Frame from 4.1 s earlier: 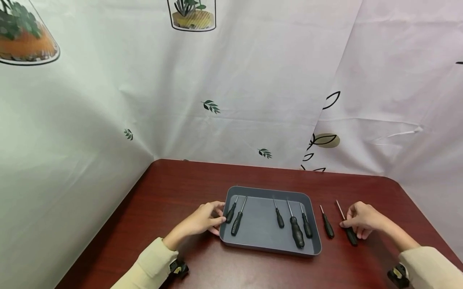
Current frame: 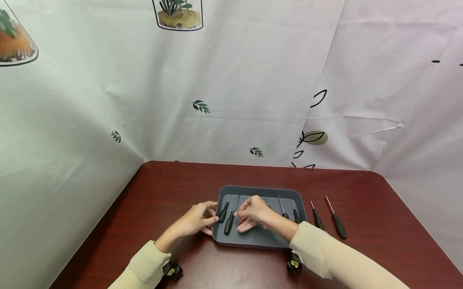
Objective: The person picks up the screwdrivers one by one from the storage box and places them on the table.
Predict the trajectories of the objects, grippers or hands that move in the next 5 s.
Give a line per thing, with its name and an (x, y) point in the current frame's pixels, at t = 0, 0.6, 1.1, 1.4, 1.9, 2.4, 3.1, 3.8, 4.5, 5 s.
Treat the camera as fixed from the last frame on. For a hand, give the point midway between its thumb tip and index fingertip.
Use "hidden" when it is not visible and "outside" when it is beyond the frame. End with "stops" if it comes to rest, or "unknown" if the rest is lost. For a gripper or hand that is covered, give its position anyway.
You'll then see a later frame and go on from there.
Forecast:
long screwdriver with ribbed black handle: (232, 215) (232, 215) (232, 215) (232, 215) (232, 215) (232, 215) (233, 215) (235, 216) (237, 211) (240, 205)

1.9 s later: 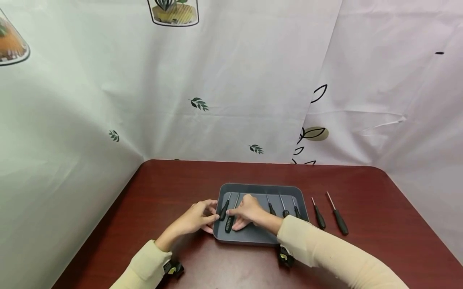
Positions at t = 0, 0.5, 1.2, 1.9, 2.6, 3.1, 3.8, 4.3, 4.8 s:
long screwdriver with ribbed black handle: (232, 213) (233, 213) (233, 213) (235, 214) (237, 209) (241, 203) (251, 198) (263, 199) (277, 198)
right hand: (227, 219) (227, 221) (228, 220) (229, 220) (232, 215) (237, 210) (248, 204) (261, 204) (276, 203)

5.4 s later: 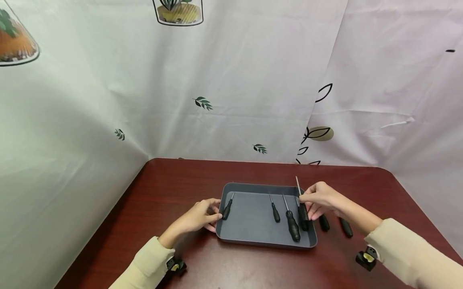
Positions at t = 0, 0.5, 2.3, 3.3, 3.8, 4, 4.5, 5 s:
long screwdriver with ribbed black handle: (301, 200) (332, 199) hidden (356, 214) (356, 214) (355, 215) (349, 213) (349, 213)
right hand: (299, 205) (331, 207) unknown

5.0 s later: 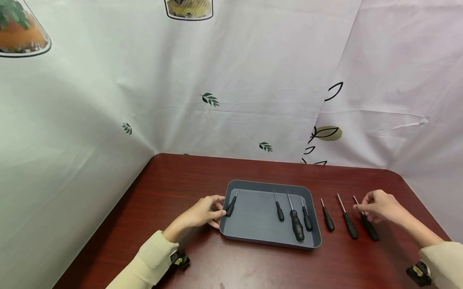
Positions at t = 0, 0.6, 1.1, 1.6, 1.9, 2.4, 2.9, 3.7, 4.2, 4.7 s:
right hand: (361, 211) (337, 199) (324, 197) (299, 198) (285, 199) (263, 200) (248, 200) (232, 202) (229, 206) (227, 209)

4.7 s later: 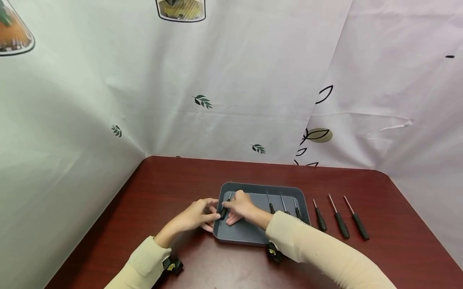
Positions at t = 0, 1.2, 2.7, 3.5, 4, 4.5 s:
short black-handled screwdriver: (226, 207) (225, 208) (229, 210) (239, 205) (260, 204) (278, 205)
right hand: (221, 212) (220, 212) (223, 214) (237, 209) (259, 208) (278, 209)

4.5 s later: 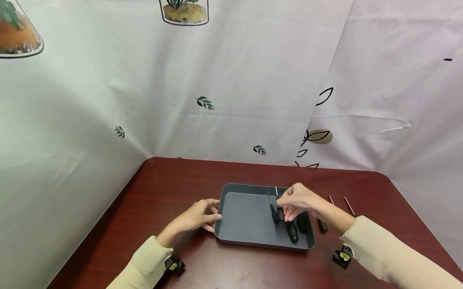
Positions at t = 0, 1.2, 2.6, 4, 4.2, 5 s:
short black-handled screwdriver: (279, 206) (348, 213) (374, 219) stops
left hand: (217, 212) (217, 212) (217, 212) (216, 209) (214, 207) (243, 201)
right hand: (279, 209) (349, 217) (376, 224) (371, 210) (360, 204) (322, 204)

